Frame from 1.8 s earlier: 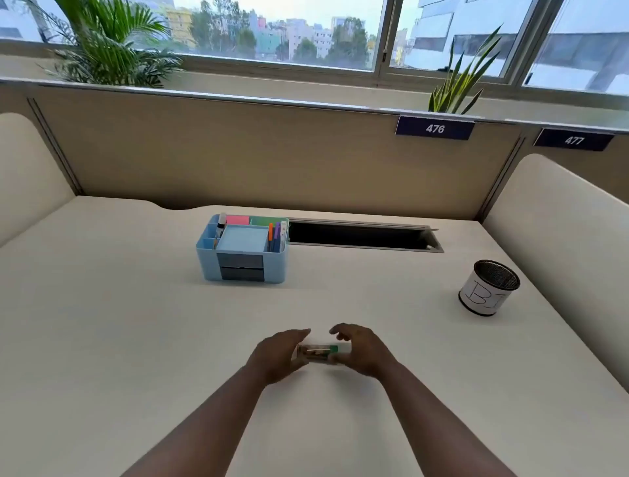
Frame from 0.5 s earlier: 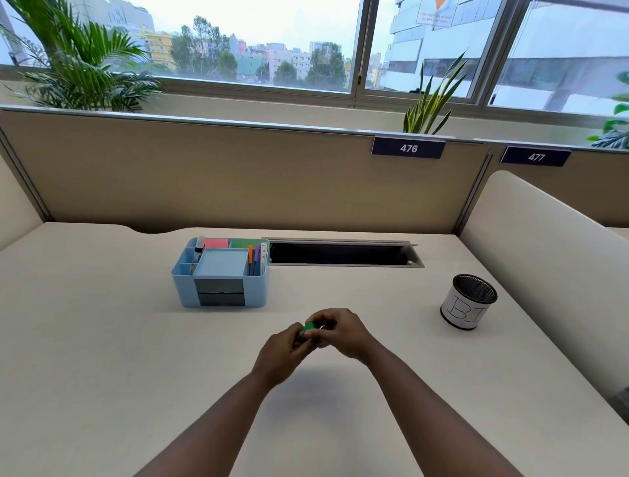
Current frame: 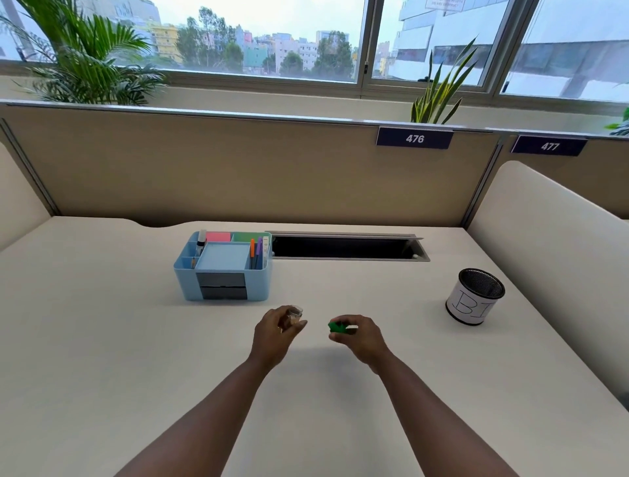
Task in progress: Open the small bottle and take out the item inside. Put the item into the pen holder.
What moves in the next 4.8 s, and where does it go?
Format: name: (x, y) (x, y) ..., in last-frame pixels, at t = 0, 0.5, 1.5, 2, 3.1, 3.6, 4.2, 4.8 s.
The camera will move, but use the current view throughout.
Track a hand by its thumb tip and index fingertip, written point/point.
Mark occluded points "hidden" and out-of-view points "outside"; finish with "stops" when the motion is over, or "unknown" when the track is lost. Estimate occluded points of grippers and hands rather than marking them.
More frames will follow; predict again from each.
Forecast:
small clear bottle: (293, 317) (295, 314) (431, 278) (508, 279) (499, 282) (500, 281) (444, 249) (316, 274)
green bottle cap: (337, 328) (341, 347) hidden hidden hidden hidden hidden (340, 352)
left hand: (304, 322)/(301, 314) (306, 318)/(298, 305) (440, 287)/(433, 272) (457, 306)/(466, 276) (452, 313)/(476, 286) (456, 312)/(478, 284) (457, 263)/(450, 255) (327, 283)/(319, 279)
right hand: (329, 336)/(328, 325) (337, 360)/(334, 343) (426, 296)/(426, 285) (506, 293)/(514, 291) (498, 289)/(512, 273) (499, 284)/(511, 269) (459, 256)/(454, 262) (338, 360)/(327, 343)

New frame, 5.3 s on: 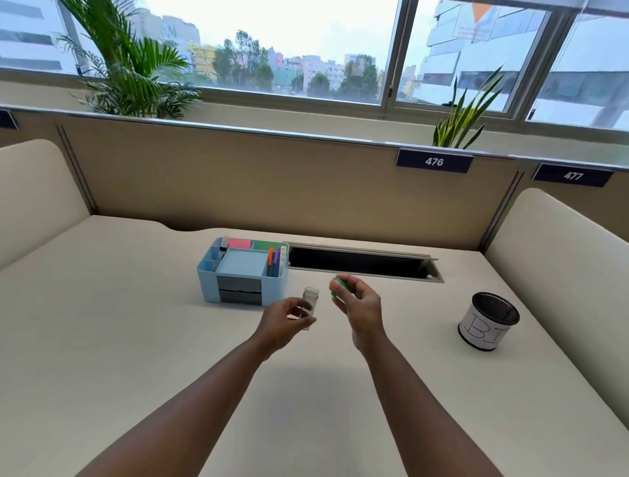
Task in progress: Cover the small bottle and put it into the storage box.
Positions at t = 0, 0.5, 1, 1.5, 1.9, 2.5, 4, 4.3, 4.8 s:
small clear bottle: (309, 304) (315, 305) (316, 307) (316, 308) (314, 295) (314, 295) (317, 299) (308, 294) (260, 264)
green bottle cap: (338, 286) (318, 286) (317, 287) (321, 288) (327, 281) (324, 287) (327, 293) (328, 289) (277, 259)
left hand: (315, 317)/(310, 305) (322, 316)/(320, 304) (319, 318)/(326, 313) (320, 318)/(328, 316) (316, 297)/(329, 304) (317, 294)/(317, 310) (324, 298)/(326, 311) (274, 289)/(275, 284) (214, 294)/(211, 261)
right hand: (331, 286)/(333, 278) (320, 288)/(315, 274) (321, 289)/(314, 277) (324, 295)/(318, 282) (332, 291)/(322, 274) (328, 295)/(324, 286) (327, 302)/(321, 287) (322, 294)/(323, 284) (270, 262)/(276, 252)

